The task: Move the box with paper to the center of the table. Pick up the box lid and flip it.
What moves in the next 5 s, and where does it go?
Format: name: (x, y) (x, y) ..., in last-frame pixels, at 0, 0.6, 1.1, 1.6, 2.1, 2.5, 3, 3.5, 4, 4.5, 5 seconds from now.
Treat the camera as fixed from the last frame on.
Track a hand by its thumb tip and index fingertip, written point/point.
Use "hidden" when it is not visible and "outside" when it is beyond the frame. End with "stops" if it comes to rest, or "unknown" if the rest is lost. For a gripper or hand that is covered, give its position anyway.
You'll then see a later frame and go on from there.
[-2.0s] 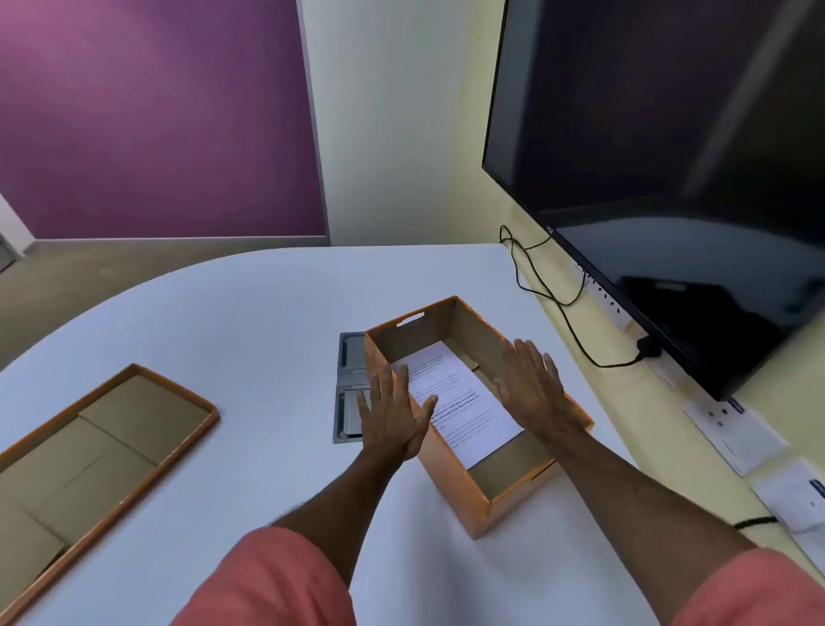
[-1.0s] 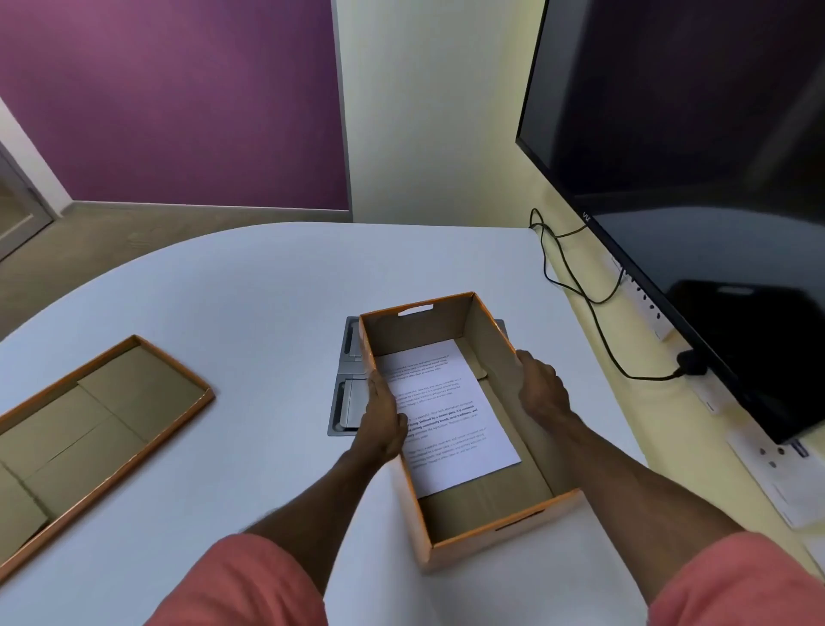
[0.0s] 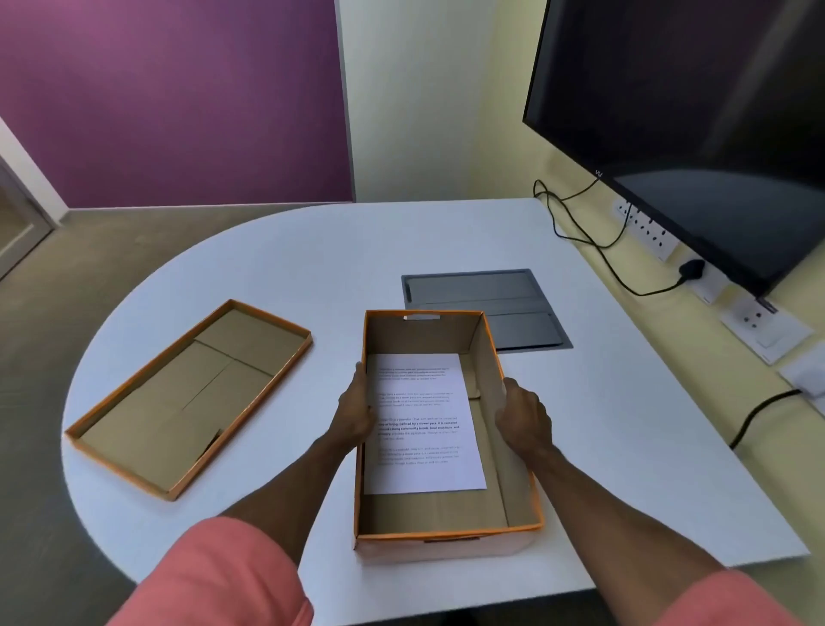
orange cardboard box with paper: (438, 430) (437, 435) (437, 405) stops
orange box lid: (193, 394) (193, 394) (193, 394) (193, 394) (193, 394) (212, 399) (222, 393) (268, 326) (376, 327) (433, 353) (434, 344)
left hand: (396, 393)/(371, 357) (388, 415)/(362, 376) (353, 391)/(320, 361) (239, 381)/(215, 359) (176, 378)/(163, 358) (173, 381)/(153, 354) (157, 367)/(150, 361) (176, 313)/(182, 306) (295, 307)/(294, 304) (354, 328)/(355, 318) (383, 289)/(368, 280)
right hand: (510, 410)/(509, 385) (495, 402)/(502, 381) (397, 370)/(414, 338) (259, 370)/(275, 337) (217, 390)/(241, 363) (244, 407)/(265, 365) (258, 396)/(280, 356) (327, 312)/(333, 271) (444, 305)/(450, 264) (498, 333)/(508, 296) (374, 257)/(378, 271)

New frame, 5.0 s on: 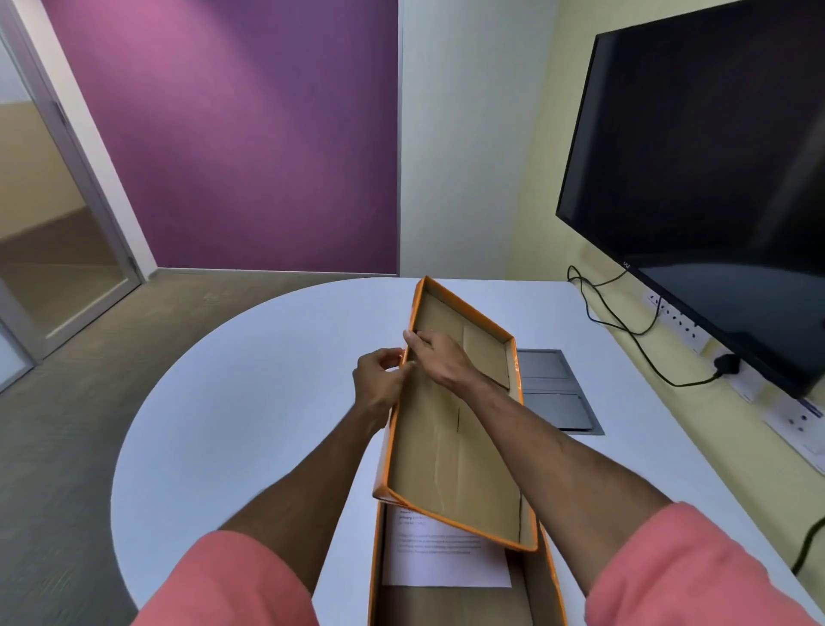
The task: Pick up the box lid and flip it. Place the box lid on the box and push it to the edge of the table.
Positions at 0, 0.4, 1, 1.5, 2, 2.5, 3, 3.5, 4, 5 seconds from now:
orange box lid: (458, 416) (445, 364) (427, 350) (441, 411) (455, 466) (457, 482) (458, 499) (459, 500) (458, 503) (460, 507)
left hand: (414, 360)/(402, 351) (427, 328)/(412, 317) (354, 333)/(373, 347) (373, 382)/(378, 399) (387, 429)/(389, 446) (394, 442)/(389, 460) (393, 458)/(383, 472) (394, 468)/(378, 477) (396, 472)/(377, 479) (427, 451)/(399, 420)
right hand: (408, 331)/(411, 344) (447, 299)/(443, 309) (485, 276)/(473, 283) (495, 361)/(494, 368) (498, 427)/(506, 422) (501, 444)/(509, 441) (505, 458)/(522, 453) (510, 470)/(525, 467) (507, 476)/(527, 472) (472, 446)/(499, 419)

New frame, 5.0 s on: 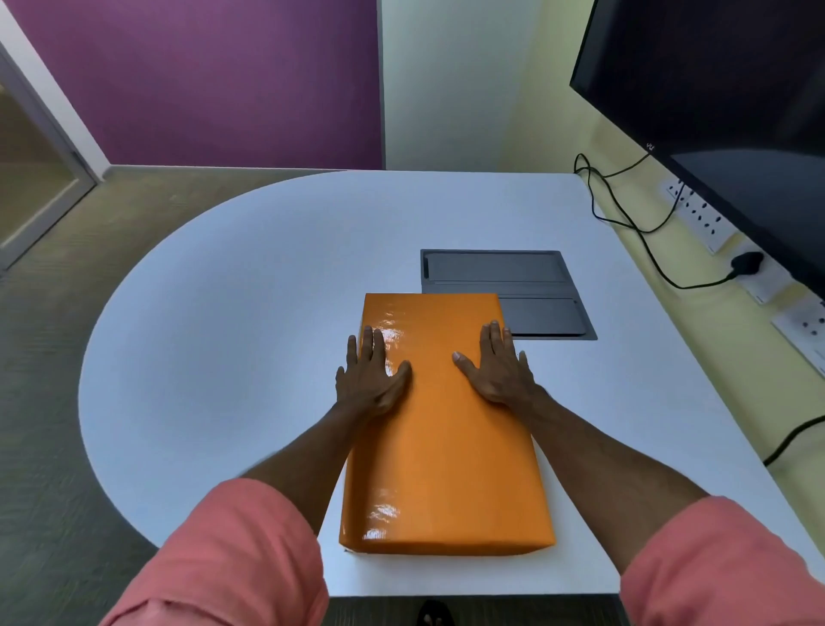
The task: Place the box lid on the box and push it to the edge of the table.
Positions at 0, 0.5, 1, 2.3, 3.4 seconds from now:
orange cardboard box with paper: (437, 539) (437, 539) outside outside outside
orange box lid: (441, 417) (440, 421) (440, 421) (681, 417) (749, 443)
left hand: (406, 362)/(376, 330) (401, 408)/(369, 371) (402, 408)/(371, 372) (650, 396)/(596, 357) (730, 432)/(666, 394)
right hand: (456, 356)/(488, 327) (477, 404)/(513, 375) (477, 405)/(514, 375) (730, 398)/(750, 372) (797, 428)/(803, 396)

